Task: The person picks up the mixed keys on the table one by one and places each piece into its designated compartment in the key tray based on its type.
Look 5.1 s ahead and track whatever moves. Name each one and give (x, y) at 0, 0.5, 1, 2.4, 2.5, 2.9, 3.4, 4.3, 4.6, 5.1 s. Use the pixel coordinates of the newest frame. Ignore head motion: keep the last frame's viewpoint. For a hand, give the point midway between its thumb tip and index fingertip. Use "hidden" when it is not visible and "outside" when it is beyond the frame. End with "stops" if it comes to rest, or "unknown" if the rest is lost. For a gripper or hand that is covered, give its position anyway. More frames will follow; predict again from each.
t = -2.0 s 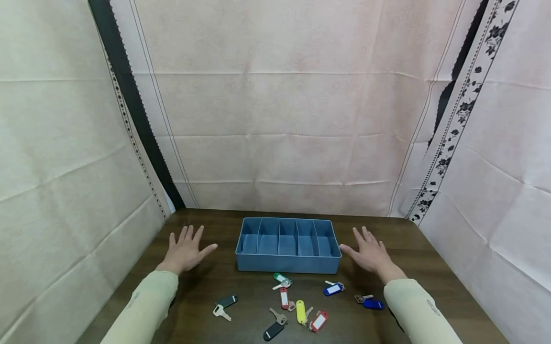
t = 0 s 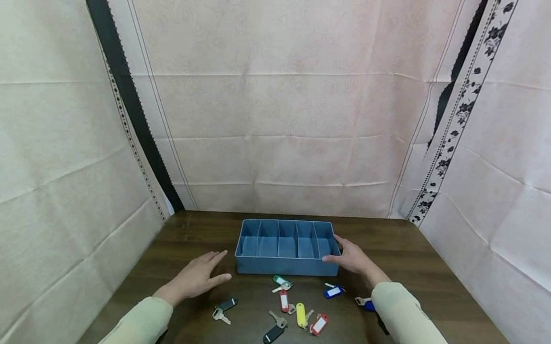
key with black tag: (224, 308) (224, 308) (224, 308) (224, 308) (224, 308) (225, 305) (226, 303) (228, 292) (230, 291) (230, 274)
left hand: (226, 263) (224, 280) (217, 296) (213, 309) (213, 309) (212, 309) (214, 305) (224, 290) (225, 283) (228, 266)

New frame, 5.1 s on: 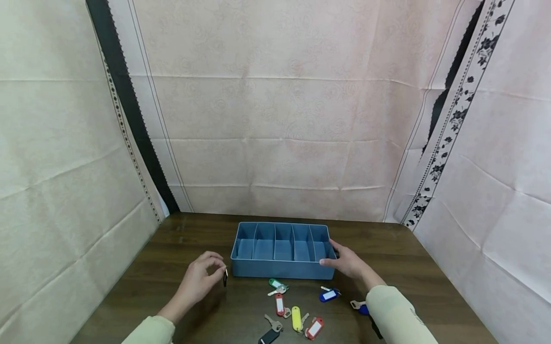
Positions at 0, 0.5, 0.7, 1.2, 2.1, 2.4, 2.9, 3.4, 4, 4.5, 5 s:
key with black tag: (226, 277) (232, 266) (233, 261) (236, 250) (241, 238) (242, 235) (244, 233) (245, 233) (244, 236) (245, 238) (244, 245)
left hand: (223, 269) (229, 258) (230, 253) (234, 241) (237, 227) (239, 225) (241, 223) (242, 223) (243, 226) (243, 228) (244, 232)

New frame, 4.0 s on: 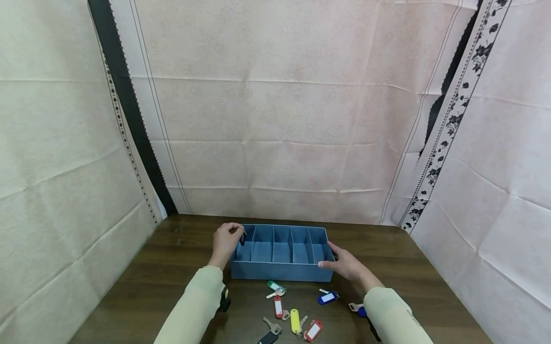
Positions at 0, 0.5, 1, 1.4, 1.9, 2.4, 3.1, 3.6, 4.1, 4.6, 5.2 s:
key with black tag: (243, 238) (243, 240) (243, 247) (244, 257) stops
left hand: (241, 228) (242, 231) (243, 234) (242, 233) (240, 231) (240, 230) (241, 229) (247, 234) (253, 242) (260, 252) (271, 281)

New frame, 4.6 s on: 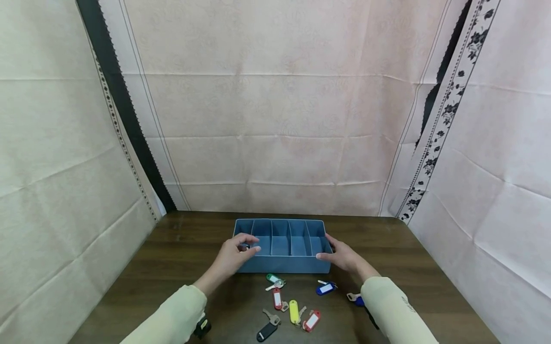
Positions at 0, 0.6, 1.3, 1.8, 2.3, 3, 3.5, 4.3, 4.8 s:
key with black tag: (268, 328) (268, 328) (268, 328) (268, 328) (268, 332) (269, 332) (268, 331) (277, 313) (273, 299)
left hand: (258, 245) (270, 273) (275, 309) (276, 317) (277, 323) (276, 323) (276, 321) (274, 304) (271, 288)

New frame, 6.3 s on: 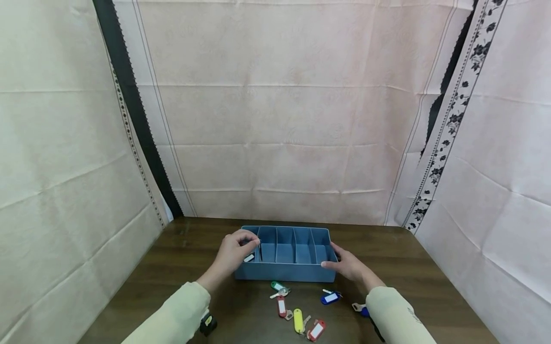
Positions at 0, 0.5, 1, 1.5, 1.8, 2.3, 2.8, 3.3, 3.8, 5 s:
key with black tag: (260, 251) (256, 240) (246, 234) (246, 229) (249, 227) (247, 232) (248, 236) (248, 245) stops
left hand: (257, 242) (251, 231) (243, 225) (243, 219) (245, 216) (244, 222) (245, 227) (243, 226) (241, 223) (252, 223)

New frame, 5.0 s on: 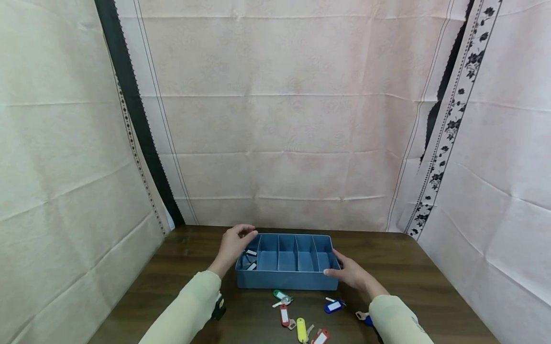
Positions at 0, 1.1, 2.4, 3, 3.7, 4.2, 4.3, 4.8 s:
left hand: (254, 231) (265, 243) (277, 268) (281, 285) (285, 307) (286, 318) (286, 320) (286, 323)

